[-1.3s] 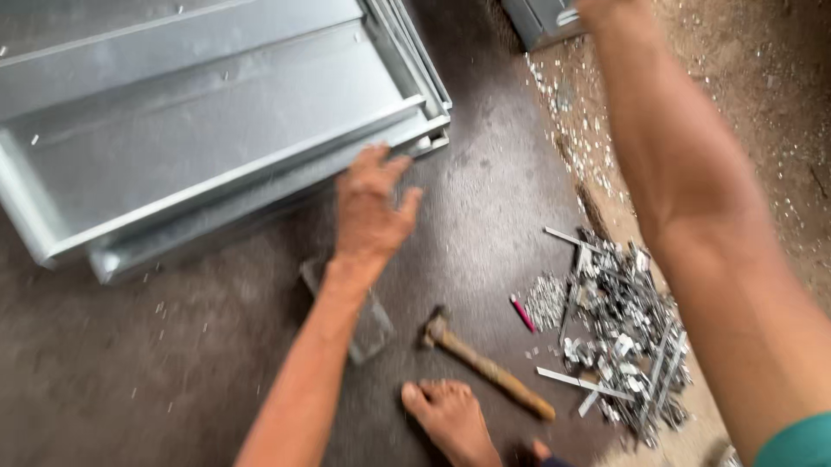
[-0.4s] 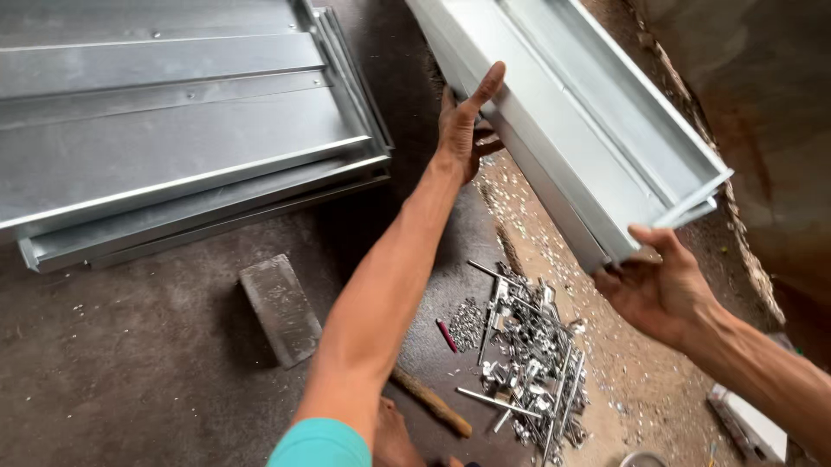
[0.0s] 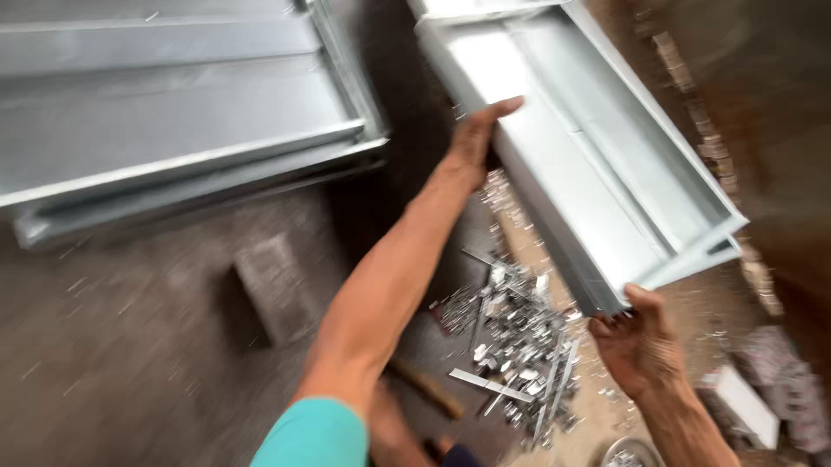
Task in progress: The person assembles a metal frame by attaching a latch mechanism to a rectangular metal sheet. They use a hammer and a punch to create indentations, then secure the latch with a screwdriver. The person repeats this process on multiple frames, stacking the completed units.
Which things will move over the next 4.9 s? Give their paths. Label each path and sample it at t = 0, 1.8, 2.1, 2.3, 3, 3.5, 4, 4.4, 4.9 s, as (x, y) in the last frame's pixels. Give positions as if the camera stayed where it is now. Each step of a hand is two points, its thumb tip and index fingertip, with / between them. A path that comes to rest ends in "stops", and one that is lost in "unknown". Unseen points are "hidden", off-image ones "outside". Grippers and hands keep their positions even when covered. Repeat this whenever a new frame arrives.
narrow galvanized metal trays: (584, 149) (213, 150) (213, 150) hidden hidden hidden hidden hidden hidden
rectangular galvanized sheet panel: hidden hidden (442, 194) (390, 241) (290, 322) (299, 334) (315, 354) stops
gray rectangular metal block: (275, 288) (294, 273) (315, 318) (347, 361) hidden hidden hidden hidden hidden
left hand: (529, 94)/(529, 101) (339, 290)/(254, 270) (298, 363)/(309, 296) (318, 397)/(341, 334) (256, 418)/(246, 409) (277, 419)/(279, 417) (408, 404)/(404, 412) (519, 382)/(519, 363) (518, 403)/(527, 391)

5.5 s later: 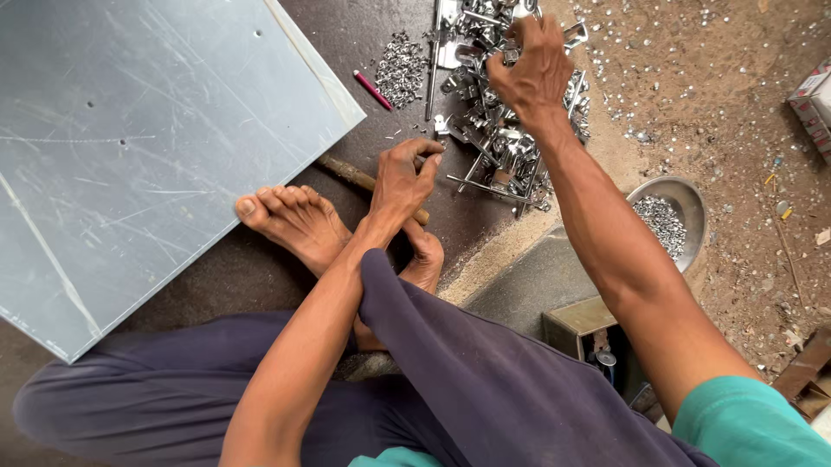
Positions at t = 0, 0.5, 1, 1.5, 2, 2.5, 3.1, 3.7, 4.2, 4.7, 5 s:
wooden-handled hammer: (353, 176) (353, 176) (410, 187) (468, 184) (473, 228) stops
steel latch bolt with hasp: hidden hidden hidden hidden hidden hidden (491, 121) (498, 127) (275, 161) (267, 97) (276, 104)
small steel bolt guide bracket: hidden hidden hidden hidden hidden (422, 172) (185, 197) (122, 243) (151, 249) (189, 167) (200, 158)
left hand: (437, 154)/(439, 145) (410, 144)/(408, 129) (361, 171)/(363, 159) (388, 156)/(391, 149) (434, 145)/(441, 123) (417, 141)/(427, 143) (207, 194)/(191, 163) (291, 223)/(259, 178) (188, 202)/(161, 187) (230, 173)/(202, 166) (240, 166)/(217, 167)
right hand: (500, 51)/(506, 43) (420, 165)/(422, 144) (440, 211)/(446, 198) (475, 218)/(472, 211) (495, 253)/(502, 238) (481, 123)/(493, 118) (471, 119)/(479, 116) (510, 111)/(512, 115) (309, 178)/(331, 196) (282, 139)/(288, 140) (293, 136)/(297, 148)

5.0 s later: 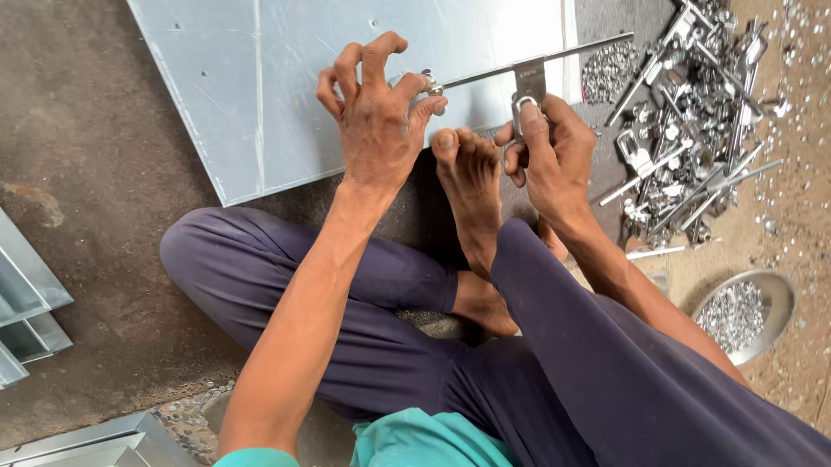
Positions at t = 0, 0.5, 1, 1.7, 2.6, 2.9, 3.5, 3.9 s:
steel latch bolt with hasp: (530, 67) (478, 152) (425, 181) (461, 79) (400, 121) (387, 111) stops
small steel bolt guide bracket: (428, 84) (462, 168) (426, 209) (428, 93) (396, 151) (386, 140) stops
small steel bolt guide bracket: hidden (368, 90) (413, 85) (468, 51) (391, 108) (375, 95) stops
left hand: (443, 106)/(424, 98) (392, 85)/(385, 70) (394, 92)/(409, 76) (381, 115)/(368, 97) (384, 163)/(378, 141) (383, 150)/(375, 139) stops
right hand: (530, 105)/(515, 116) (510, 146)/(507, 170) (464, 176)/(482, 203) (491, 118)/(469, 115) (435, 116)/(435, 100) (422, 123)/(417, 92) (430, 121)/(399, 99) (431, 118)/(399, 102)

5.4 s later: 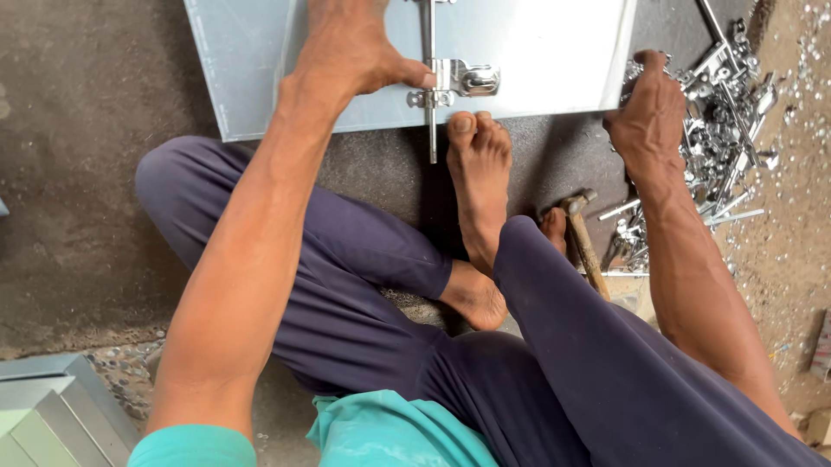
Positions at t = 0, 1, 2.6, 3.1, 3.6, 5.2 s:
pink marker pen: hidden (453, 96) hidden hidden (525, 71) (486, 89)
steel latch bolt with hasp: (436, 75) (421, 70) (420, 71) (419, 71) (423, 69) (398, 78)
left hand: (427, 83)/(387, 0) (424, 73)/(402, 52) (424, 55)/(402, 41) (420, 45)/(400, 35) (416, 39)/(398, 33) (463, 89)/(459, 58)
right hand: (609, 96)/(639, 64) (452, 102)/(449, 86) unknown

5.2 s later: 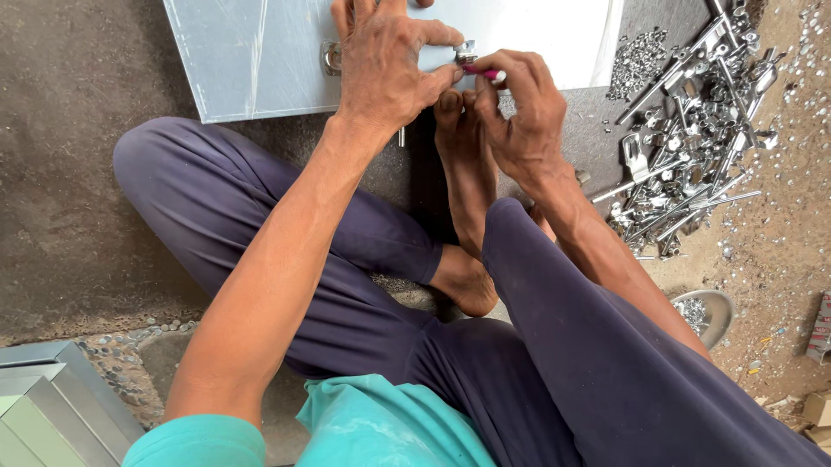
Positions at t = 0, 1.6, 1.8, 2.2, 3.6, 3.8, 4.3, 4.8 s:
rectangular galvanized sheet panel: (390, 45) (390, 45) (398, 41) (431, 33) (413, 29) stops
wooden-handled hammer: (574, 231) (574, 231) (574, 231) (574, 231) (584, 227) (604, 223) (561, 140) (723, 169)
pink marker pen: (483, 71) (581, 100) stops
steel latch bolt with hasp: (396, 58) hidden (143, 16) stops
small steel latch catch: (465, 54) (590, 116) (594, 110) (601, 99) stops
round-headed steel punch: hidden hidden hidden hidden (489, 61) (436, 20) (444, 49) (439, 33)
right hand: (486, 77)/(484, 63) (595, 113)/(601, 116) (604, 84)/(588, 97) (646, 39)/(631, 70) (559, 168)/(575, 149) (469, 140)/(466, 115) (588, 229)/(589, 196) (653, 232)/(650, 200)

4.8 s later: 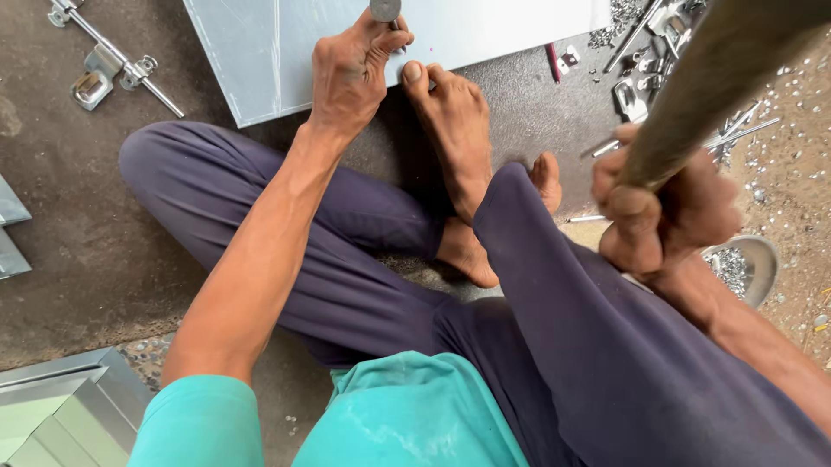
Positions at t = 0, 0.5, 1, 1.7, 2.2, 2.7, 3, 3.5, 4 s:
wooden-handled hammer: (695, 97) (589, 86) (619, 111) (640, 93) (535, 80) (509, 89) (520, 78) (622, 121) (614, 59)
round-headed steel punch: (388, 16) (402, 26) (404, 22) (444, 7) (436, 0) (411, 42) outside outside outside
left hand: (407, 33)/(407, 23) (410, 39)/(407, 25) (407, 37)/(406, 25) (447, 25)/(444, 8) (434, 14)/(433, 3) (405, 41)/(401, 39) outside outside outside
right hand: (622, 176)/(617, 144) (597, 167)/(596, 129) (590, 166)/(585, 144) (618, 177)/(622, 163) (563, 161)/(559, 143) (552, 165)/(545, 136) (549, 141)/(543, 128) (626, 142)/(613, 120) (597, 152)/(590, 145)

